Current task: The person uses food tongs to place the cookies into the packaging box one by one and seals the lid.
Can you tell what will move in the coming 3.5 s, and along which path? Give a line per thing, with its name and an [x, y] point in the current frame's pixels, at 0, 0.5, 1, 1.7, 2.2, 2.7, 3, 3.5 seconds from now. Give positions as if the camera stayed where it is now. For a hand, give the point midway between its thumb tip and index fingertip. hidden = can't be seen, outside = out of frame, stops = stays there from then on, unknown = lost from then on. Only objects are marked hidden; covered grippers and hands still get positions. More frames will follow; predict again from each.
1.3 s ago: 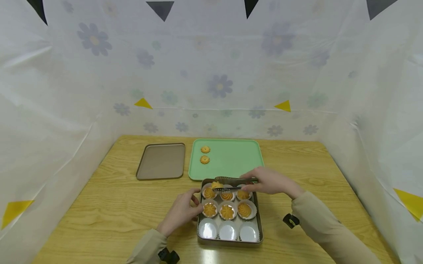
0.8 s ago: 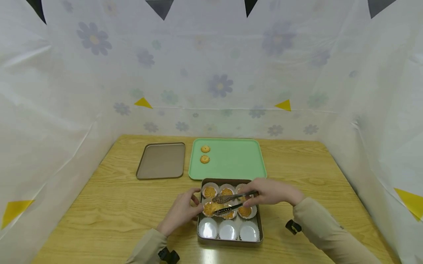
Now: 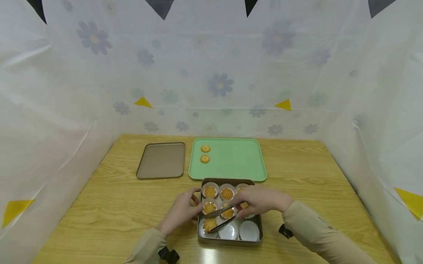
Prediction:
metal food tongs: [226, 216] [224, 217] [223, 217] [223, 218] [224, 217] [235, 198] [237, 178] [228, 164]
right hand: [234, 215] [233, 215] [232, 217] [232, 217] [232, 215] [244, 198] [243, 183] [232, 166]

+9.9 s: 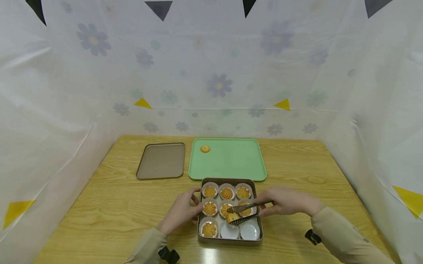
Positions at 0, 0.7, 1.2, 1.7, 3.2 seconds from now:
metal food tongs: [251, 211] [245, 219] [243, 221] [243, 221] [239, 165]
round golden cookie: [232, 218] [231, 227] [229, 228] stops
right hand: [259, 214] [255, 220] [251, 220] [252, 221] [244, 168]

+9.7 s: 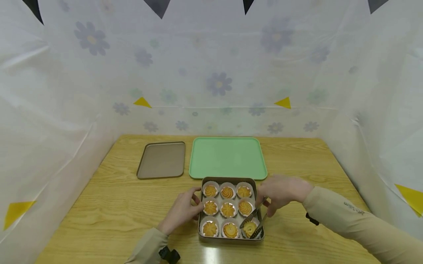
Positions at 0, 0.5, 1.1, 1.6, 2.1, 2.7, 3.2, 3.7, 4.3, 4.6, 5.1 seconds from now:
metal food tongs: [256, 219] [257, 220] [256, 219] [257, 218] [256, 214] [259, 204] [264, 183] [278, 171] [283, 172] stops
right hand: [265, 215] [265, 215] [265, 215] [267, 217] [265, 212] [266, 206] [269, 188] [282, 177] [286, 177] stops

